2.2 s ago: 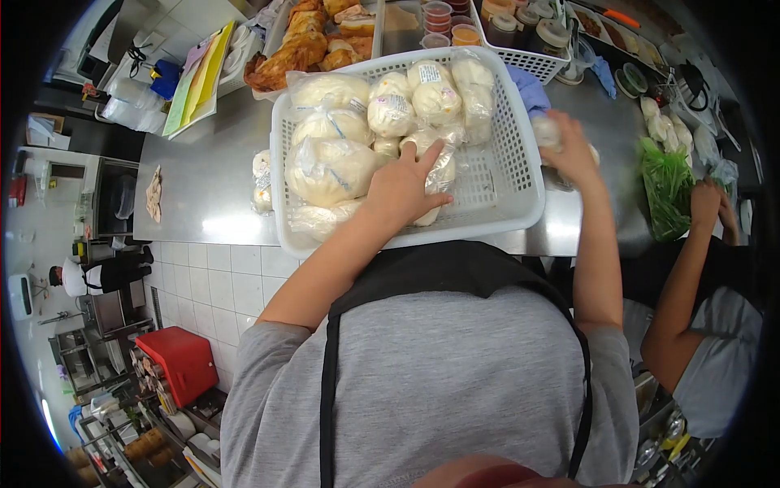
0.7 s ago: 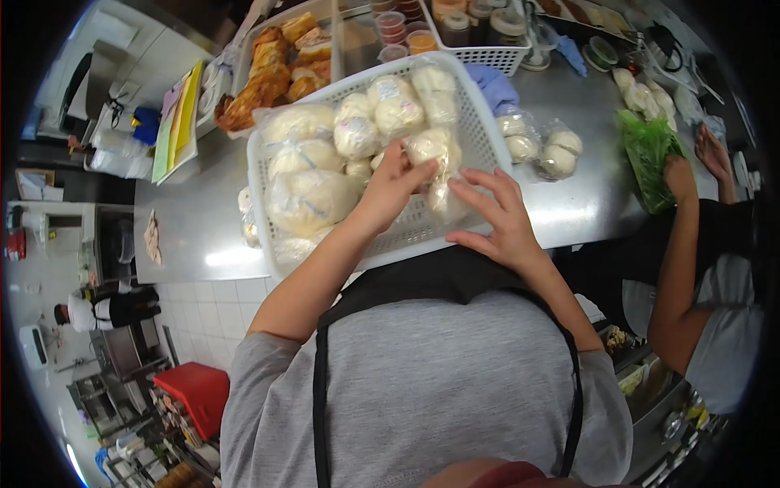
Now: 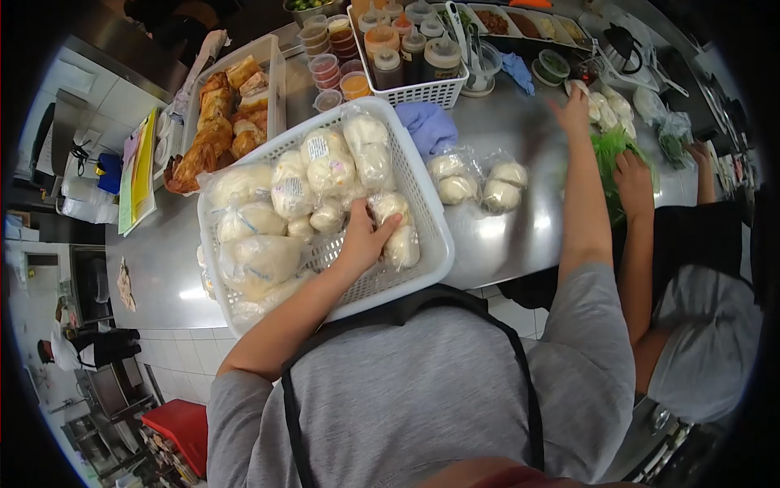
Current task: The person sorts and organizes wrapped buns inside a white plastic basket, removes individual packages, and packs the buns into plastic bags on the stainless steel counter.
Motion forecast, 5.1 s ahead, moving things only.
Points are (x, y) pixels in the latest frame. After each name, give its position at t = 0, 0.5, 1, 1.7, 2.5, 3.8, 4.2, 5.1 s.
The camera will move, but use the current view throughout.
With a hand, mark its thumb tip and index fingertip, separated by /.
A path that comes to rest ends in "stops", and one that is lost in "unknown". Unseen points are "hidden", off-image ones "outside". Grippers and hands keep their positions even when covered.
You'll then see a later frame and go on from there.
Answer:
wrapped pair of small white buns: (578, 93) (571, 99) (480, 121) (360, 261) (342, 255) stops
wrapped pair of white buns: hidden hidden hidden (580, 103) (321, 251) (328, 271) (328, 278) (316, 278)
wrapped pair of white buns with orange spot: hidden hidden hidden hidden hidden (540, 123) (482, 166) (356, 243)
left hand: (397, 214)/(376, 203) (433, 201)/(443, 140) (449, 158)/(456, 107) (337, 254)/(363, 244) (333, 279)/(291, 215) (308, 293)/(306, 244) (324, 271)/(337, 273) (313, 278)/(328, 268)
right hand: (549, 98)/(570, 79) (567, 112)/(584, 106) (574, 67)/(583, 73) (578, 106)/(590, 104) (346, 244)/(325, 252) (540, 142)/(552, 115) (515, 171)/(469, 147) (369, 252)/(361, 210)

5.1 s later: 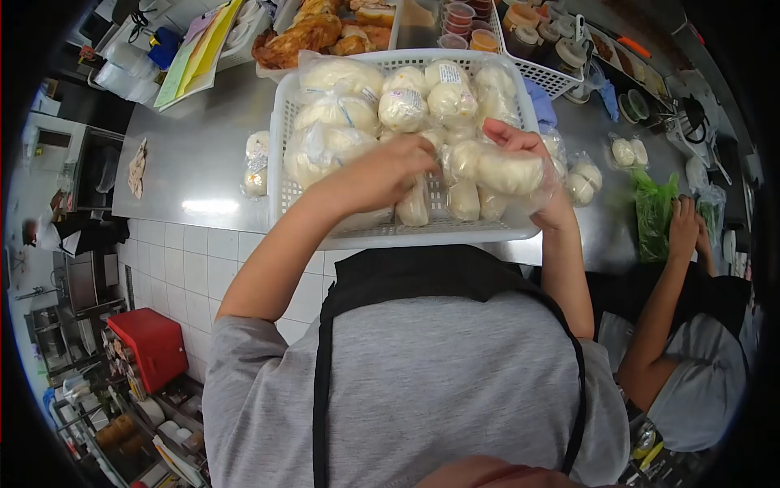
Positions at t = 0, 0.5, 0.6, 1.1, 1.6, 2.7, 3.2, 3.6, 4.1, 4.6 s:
wrapped pair of small white buns: (494, 199) (494, 199) (494, 199) (494, 199) (494, 199) hidden hidden (476, 182) (476, 182) (472, 172)
wrapped pair of white buns: (413, 195) (419, 196) (419, 197) (422, 203) (424, 201) hidden hidden hidden (411, 171) (411, 171)
wrapped pair of white buns with orange spot: (497, 167) (484, 187) (486, 185) (558, 141) (557, 165) (542, 147) (503, 181) stops
wrapped pair of round buns with sticker: (629, 152) (629, 152) (629, 152) (629, 152) (629, 152) (629, 152) (629, 152) (629, 152) (628, 151) (624, 195)
left hand: (408, 195)/(433, 188) (407, 190)/(427, 160) (406, 191)/(426, 167) (409, 189)/(438, 193) (413, 197)/(430, 194) (493, 218)/(482, 190) unknown
right hand: (500, 182)/(505, 141) (493, 199)/(490, 179) (496, 198)/(493, 178) (556, 164)/(566, 143) (556, 181)/(575, 156) (539, 157)/(565, 138) (501, 184)/(515, 144) (532, 154)/(529, 132) (601, 153)/(614, 148) (630, 202)/(628, 199)

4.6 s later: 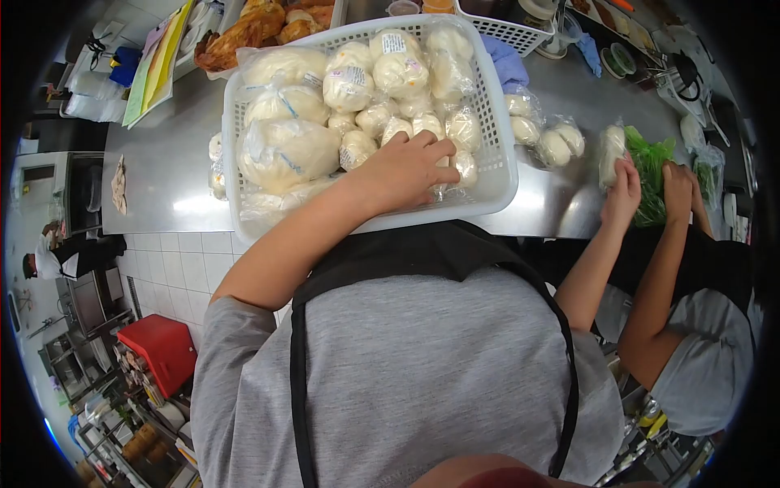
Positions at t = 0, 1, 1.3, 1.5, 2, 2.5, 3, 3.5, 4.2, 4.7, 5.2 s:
clear bag of two white buns with label: (523, 118) (523, 118) (523, 118) (523, 118) (523, 118) (523, 118) (523, 118) (523, 118) (523, 118) (572, 137) (571, 148)
wrapped pair of small white buns: (395, 140) (395, 140) (395, 140) (401, 157) (408, 163) stops
wrapped pair of white buns: (358, 154) (358, 154) (358, 154) (360, 158) (366, 169) (365, 170) (366, 168) hidden hidden hidden hidden
wrapped pair of round buns with sticker: (612, 156) (529, 186) (534, 176) (563, 163) (516, 107) (513, 107) (504, 106) (443, 133) (367, 161) stops
left hand: (430, 198)/(450, 180) (399, 168)/(406, 162) (432, 202)/(451, 180) (401, 195)/(410, 158) (377, 179)/(372, 172) (365, 185)/(369, 166) (365, 200)/(361, 192) (431, 114)/(412, 87) (366, 144)/(345, 104) (386, 119)/(376, 68) (460, 158)/(473, 108)
right hand: (618, 163)/(616, 160) (518, 215)/(548, 177) (529, 201)/(551, 167) (571, 190)/(576, 155) (541, 131)/(535, 103) (538, 132)/(531, 103) (496, 145)/(526, 101) (441, 186)/(487, 122) (519, 131)/(536, 92) (568, 160)/(584, 125) (583, 157)/(558, 130)

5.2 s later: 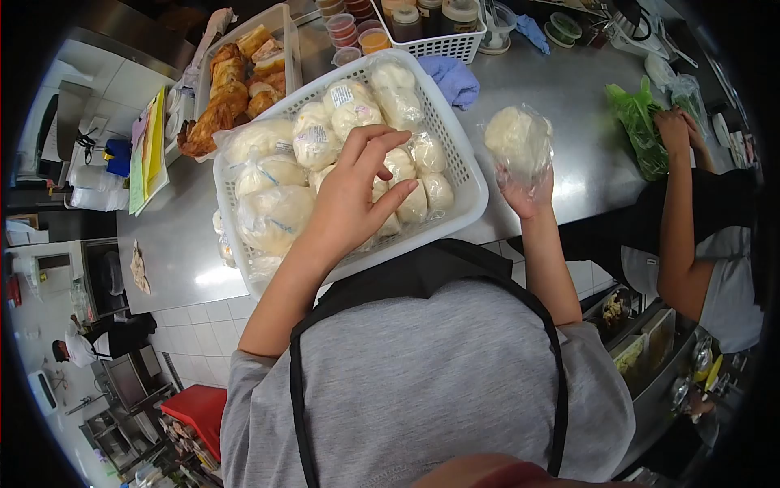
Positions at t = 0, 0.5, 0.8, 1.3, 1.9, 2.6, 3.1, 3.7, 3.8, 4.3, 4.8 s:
clear bag of two white buns with label: (517, 139) (483, 145) (475, 142) (475, 142) hidden hidden hidden hidden hidden hidden hidden
clear bag of two white buns with label: (523, 134) (523, 134) (526, 137) (515, 128) (336, 215) (194, 335) (168, 308) (150, 307) (147, 298) (148, 291) (149, 279)
left hand: (412, 186)/(409, 138) (386, 191)/(384, 152) (383, 186)/(380, 151) (420, 194)/(398, 125) (315, 167)/(360, 164) (209, 340)/(195, 306) (174, 305)/(175, 280) (163, 299)/(158, 267) (171, 290)/(150, 265) (151, 286)/(153, 263) (152, 262)/(159, 252)
right hand: (546, 141)/(513, 124) (502, 145)/(498, 140) (513, 154)/(528, 124) (555, 131)/(504, 118) (399, 200)/(393, 96) (369, 169)/(370, 144) (389, 167)/(395, 143) (183, 301)/(166, 265) (171, 319)/(153, 280) (145, 251)/(152, 258) (149, 238)/(153, 235)

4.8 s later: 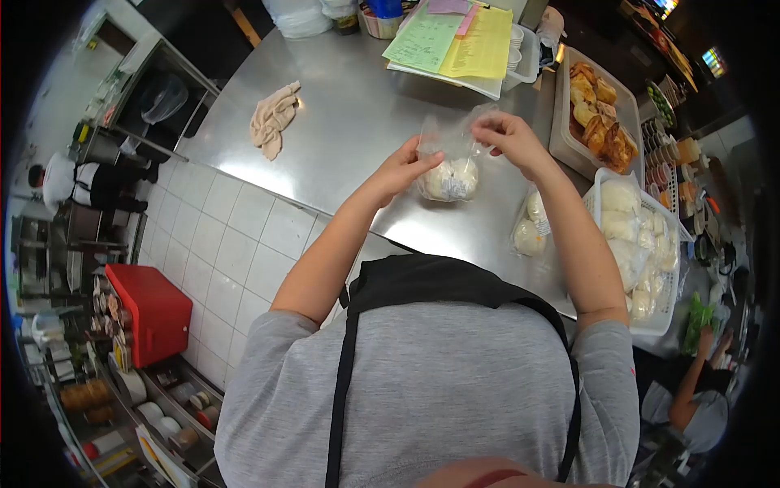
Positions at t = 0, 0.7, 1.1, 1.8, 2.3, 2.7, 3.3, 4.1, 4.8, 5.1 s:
clear bag of two white buns with label: hidden hidden hidden hidden hidden hidden hidden hidden (678, 371) (675, 393)
clear bag of two white buns with label: (448, 177) (448, 152) (449, 152) (446, 158) (475, 177) (473, 174) (457, 160) (446, 156) stops
left hand: (438, 154)/(439, 150) (419, 200)/(420, 192) (416, 200)/(419, 192) (426, 192)/(429, 184) (477, 91)/(481, 103) (483, 84)/(491, 93) (483, 192)/(485, 180) (521, 159)/(525, 119) (631, 230)/(647, 214) (615, 223)/(630, 204)
right hand: (475, 131)/(475, 132) (468, 213)/(469, 202) (474, 197)/(473, 193) (466, 204)/(469, 193) (536, 108)/(527, 116) (563, 131)/(561, 121) (627, 249)/(629, 240) (681, 286)/(690, 299) (717, 368)/(710, 369) (720, 382)/(718, 385)

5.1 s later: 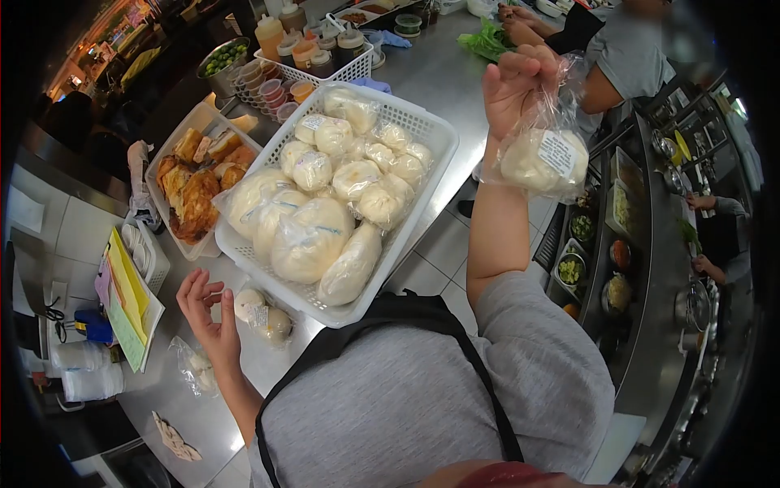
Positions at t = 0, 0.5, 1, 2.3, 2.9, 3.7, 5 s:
clear bag of two white buns with label: (544, 160) (468, 220) (246, 346) (210, 376) (233, 366) (247, 368) (252, 378)
left hand: (227, 291)/(206, 271) (202, 343)/(181, 328) (208, 391)/(190, 378) (226, 382)/(228, 385) (224, 373)/(214, 365) (233, 378)/(217, 347) (224, 381)/(228, 361)
right hand: (561, 64)/(561, 76) (479, 77)/(465, 126) (210, 292)/(241, 304) (243, 376)/(238, 371) (270, 359)/(255, 344) (251, 362)/(244, 332) (250, 368)/(246, 353)

